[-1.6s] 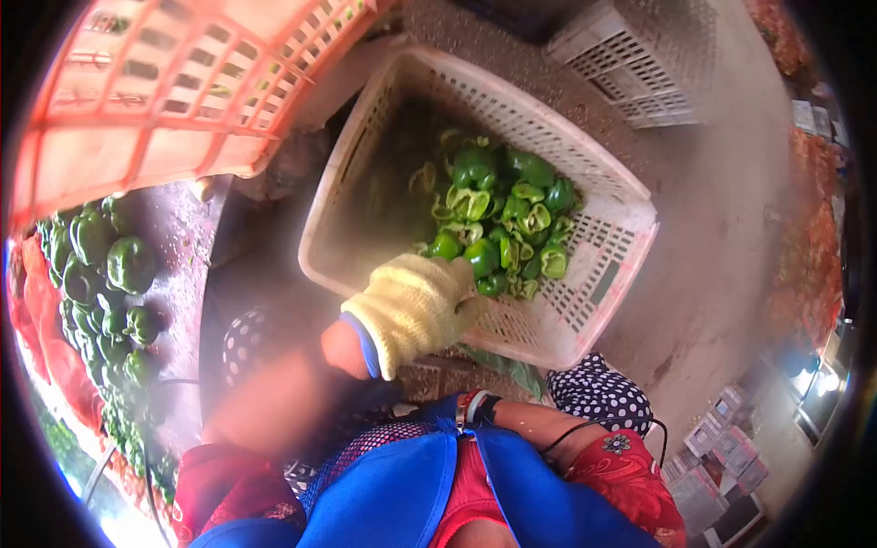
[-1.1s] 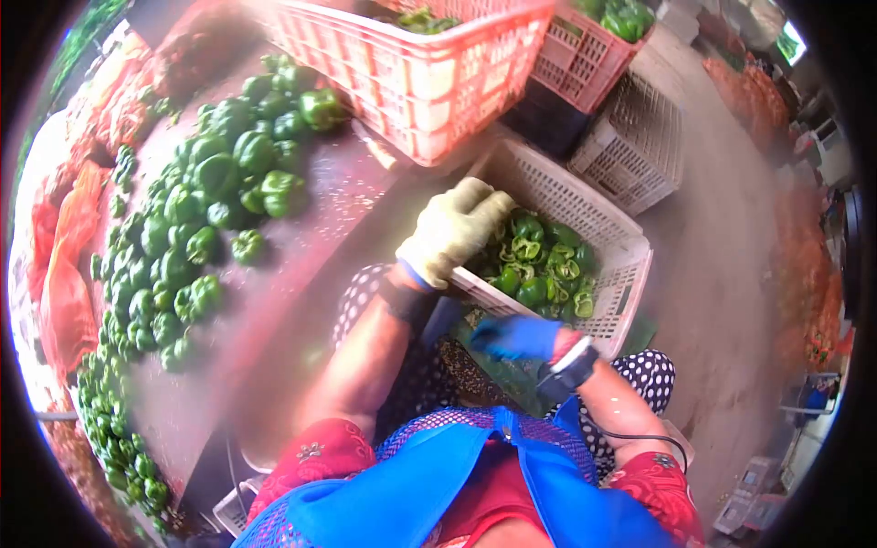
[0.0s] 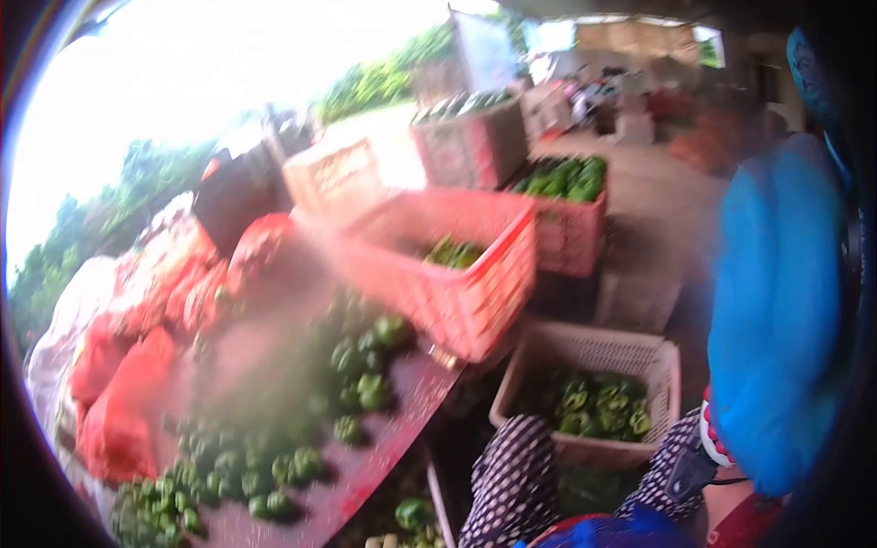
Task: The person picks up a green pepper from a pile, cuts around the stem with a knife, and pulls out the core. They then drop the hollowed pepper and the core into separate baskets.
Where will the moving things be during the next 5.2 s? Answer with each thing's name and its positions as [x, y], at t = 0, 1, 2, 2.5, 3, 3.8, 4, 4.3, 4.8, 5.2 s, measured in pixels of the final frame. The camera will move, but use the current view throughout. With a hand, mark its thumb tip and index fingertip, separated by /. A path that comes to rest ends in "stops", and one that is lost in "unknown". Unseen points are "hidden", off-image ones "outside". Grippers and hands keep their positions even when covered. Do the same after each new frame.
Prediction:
curved knife with wooden handle: [438, 353] [433, 351] [589, 348] [621, 364] [614, 384] [625, 364] [626, 366] [634, 356] [613, 378] [631, 374]
green bell pepper: [414, 515] [405, 501] [561, 360] [596, 343] [609, 352] [610, 356] [608, 359] [609, 353] [603, 346] [613, 361]
left hand: [389, 536]/[385, 538] [416, 500]/[402, 503] [537, 353]/[531, 342] [603, 347]/[592, 348] [617, 359]/[596, 354] [620, 366]/[601, 344] [614, 368]/[603, 340] [587, 345]/[592, 337] [595, 337]/[588, 330] [622, 358]/[610, 358]
right hand: [784, 305]/[758, 196] [446, 370]/[441, 353] [579, 354]/[561, 350] [624, 366]/[628, 344] [620, 382]/[628, 370] [613, 371]/[614, 344] [616, 370]/[609, 351] [639, 347]/[614, 355] [607, 370]/[605, 361] [613, 383]/[615, 351]

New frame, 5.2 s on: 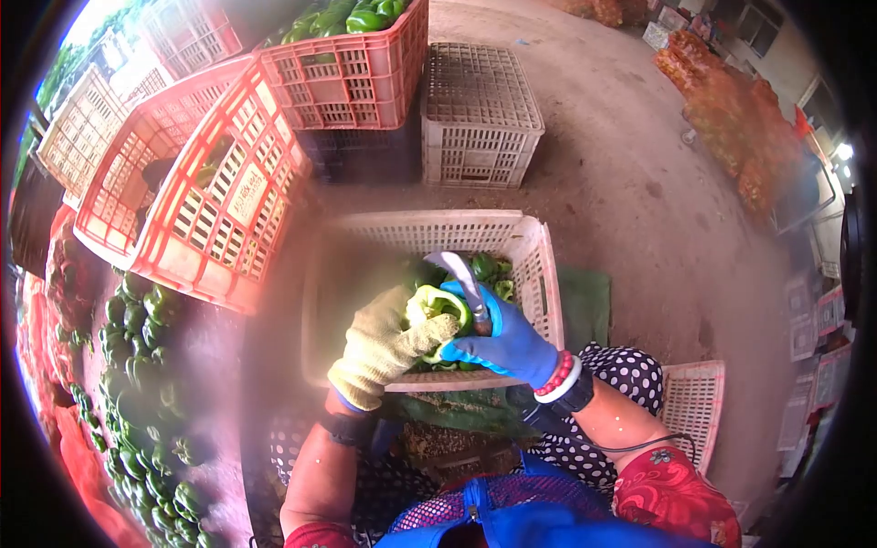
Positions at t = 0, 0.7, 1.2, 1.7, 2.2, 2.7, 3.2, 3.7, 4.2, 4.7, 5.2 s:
curved knife with wooden handle: [478, 307] [468, 321] [478, 293] [478, 311] [491, 315] [522, 281] [520, 266] [489, 278] [449, 291] [445, 347] [478, 328]
green bell pepper: [437, 315] [399, 337] [439, 302] [438, 334] [449, 322] [482, 285] [421, 301] [432, 295] hidden hidden hidden
pale pepper core: hidden hidden hidden hidden [415, 328] [382, 281] [346, 318] [355, 301] [411, 309] [417, 355] hidden
left hand: [451, 322]/[431, 307] [429, 342]/[433, 329] [439, 296]/[427, 293] [447, 317]/[448, 313] [429, 306]/[437, 294] [354, 256]/[404, 263] [326, 281]/[369, 307] [333, 272]/[370, 278] [407, 293]/[423, 297] [391, 317]/[425, 339] [430, 361]/[452, 382]
right hand: [444, 354]/[440, 287] [441, 353]/[431, 333] [439, 329]/[440, 277] [449, 337]/[438, 319] [461, 313]/[451, 306] [504, 279]/[473, 255] [489, 278]/[476, 242] [444, 309]/[434, 270] [425, 305]/[421, 290] [432, 368]/[415, 344] [453, 353]/[451, 350]

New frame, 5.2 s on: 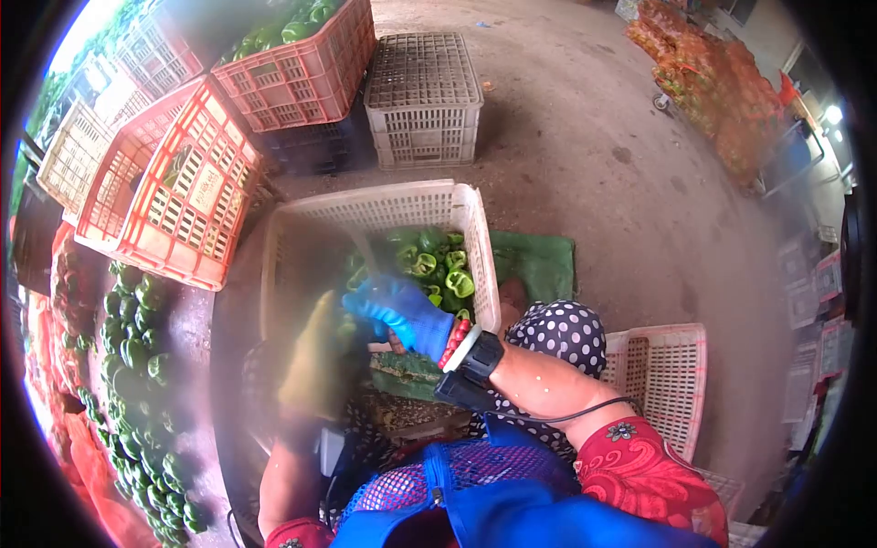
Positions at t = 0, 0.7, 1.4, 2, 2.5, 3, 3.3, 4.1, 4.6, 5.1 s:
white plastic crate: [380, 267] [375, 270] [370, 299] [378, 292] stops
curved knife with wooden handle: [375, 278] [462, 245] [419, 266] [372, 288] [338, 293] [355, 281] [359, 264] [349, 276] [361, 278] [375, 276]
green bell pepper: [160, 369] [160, 369] [160, 369] [156, 371] [205, 315] [296, 278] [332, 281] [334, 295] [331, 297] [340, 299]
left hand: [323, 303]/[345, 324] [380, 339]/[381, 327] [396, 372]/[394, 364] [160, 361]/[142, 369] [192, 335]/[197, 305] [291, 303]/[298, 260] [317, 303]/[283, 252] [321, 306]/[310, 266] [309, 299]/[320, 293] [292, 314]/[320, 281]
right hand: [349, 299]/[355, 300] [445, 262]/[455, 260] [465, 234]/[467, 230] [360, 292]/[368, 292] [320, 320]/[319, 301] [343, 297]/[335, 249] [341, 276]/[337, 261] [323, 313]/[321, 272] [342, 316]/[333, 285] [362, 298]/[353, 281]

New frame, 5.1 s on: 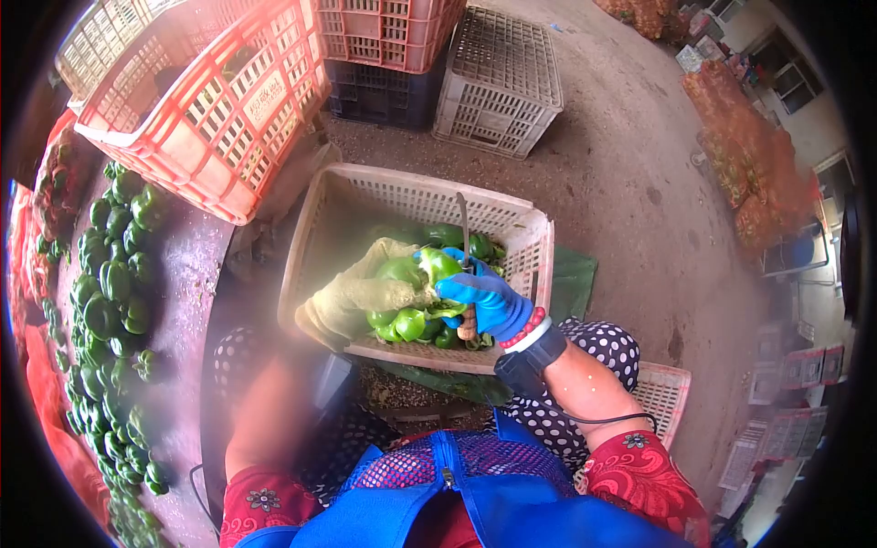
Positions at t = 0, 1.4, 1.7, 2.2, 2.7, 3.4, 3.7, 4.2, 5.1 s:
curved knife with wooden handle: [466, 260] [455, 253] [454, 250] [459, 287] [452, 260] [452, 259] [464, 249] stops
green bell pepper: [418, 275] [418, 240] [422, 250] [428, 257] [421, 237] [428, 265] [447, 258] hidden hidden
pale pepper core: hidden [401, 222] [400, 238] [399, 243] [401, 235] [405, 273] [366, 261] [416, 258] [399, 245]
left hand: [398, 294]/[426, 256] [400, 229]/[382, 215] [413, 249]/[404, 232] [405, 236]/[425, 264] [407, 235]/[398, 231] [404, 238]/[422, 250] [356, 217]/[377, 239] [378, 231]/[412, 251] [416, 257]/[422, 254]
right hand: [450, 282]/[432, 257] [414, 270]/[427, 214] [419, 281]/[414, 232] [445, 257]/[430, 248] [453, 247]/[433, 252] [424, 288]/[418, 266] [434, 287]/[429, 243] [434, 245]/[423, 243] [435, 258]/[434, 243]

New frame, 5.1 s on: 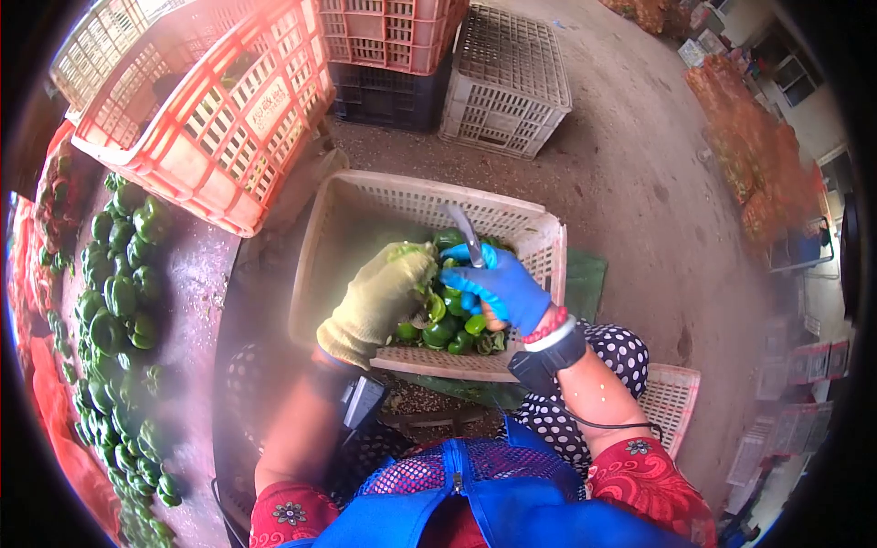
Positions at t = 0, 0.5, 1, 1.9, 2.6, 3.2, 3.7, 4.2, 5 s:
curved knife with wooden handle: [476, 258] [452, 267] [460, 263] [485, 271] [439, 299] [446, 279] [467, 273] [435, 289] [482, 292]
green bell pepper: hidden hidden hidden hidden [176, 307] [405, 296] [417, 284] [411, 266] [375, 263]
left hand: [433, 273]/[439, 269] [458, 313]/[446, 300] [450, 302]/[429, 288] [152, 362]/[137, 362] [200, 302]/[172, 294] [407, 332]/[389, 271] [420, 311]/[429, 267] [427, 291]/[407, 265] [398, 288]/[393, 254]
right hand: [451, 270]/[449, 254] [437, 285]/[431, 278] [438, 271]/[436, 277] [480, 236]/[462, 247] [434, 281]/[412, 284] [434, 293]/[414, 263] [441, 315]/[428, 248] [444, 300]/[449, 230] [456, 306]/[457, 250]

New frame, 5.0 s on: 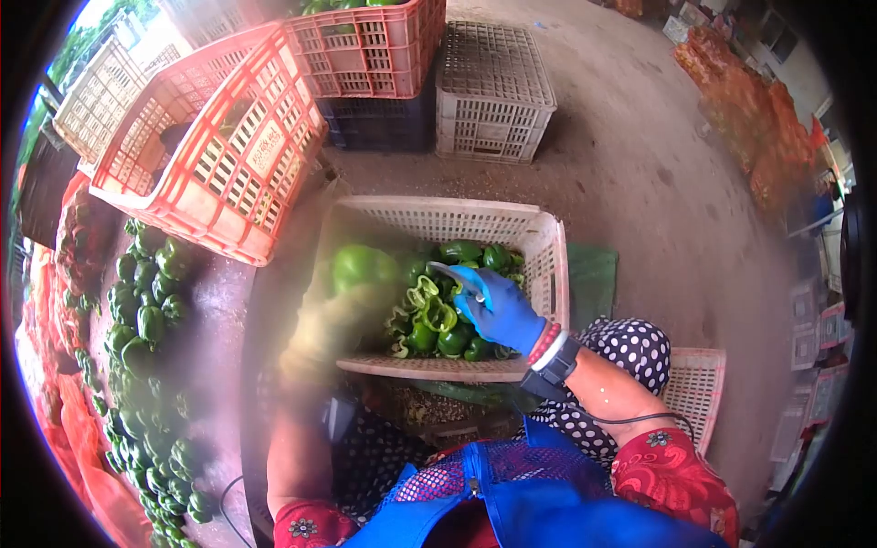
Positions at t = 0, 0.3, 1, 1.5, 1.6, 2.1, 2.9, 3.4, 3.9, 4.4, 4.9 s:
curved knife with wooden handle: [474, 292] [462, 286] [463, 266] [459, 249] [454, 262] [446, 271] [452, 291] [457, 301] [425, 310] [424, 297] [422, 295]
green bell pepper: [363, 273] [426, 292] [336, 263] [410, 264] [414, 278] [423, 299] hidden hidden hidden hidden hidden
green bell pepper: hidden hidden hidden hidden hidden hidden [167, 422] [173, 392] [383, 298] [393, 287] [398, 290]
left hand: [383, 291]/[381, 264] [433, 321]/[417, 268] [327, 276]/[355, 233] [423, 283]/[395, 269] [426, 287]/[399, 269] [416, 291]/[415, 305] [244, 437]/[240, 437] [189, 378]/[175, 369] [411, 317]/[389, 274] [422, 304]/[394, 278] [429, 303]/[384, 272]
right hand: [449, 307]/[446, 256] [434, 321]/[415, 258] [447, 280]/[432, 247] [439, 277]/[428, 251] [435, 287]/[423, 254] [427, 310]/[414, 279] [442, 314]/[448, 302] [437, 267]/[421, 264] [416, 323]/[401, 265] [417, 325]/[422, 248] [420, 321]/[428, 254]

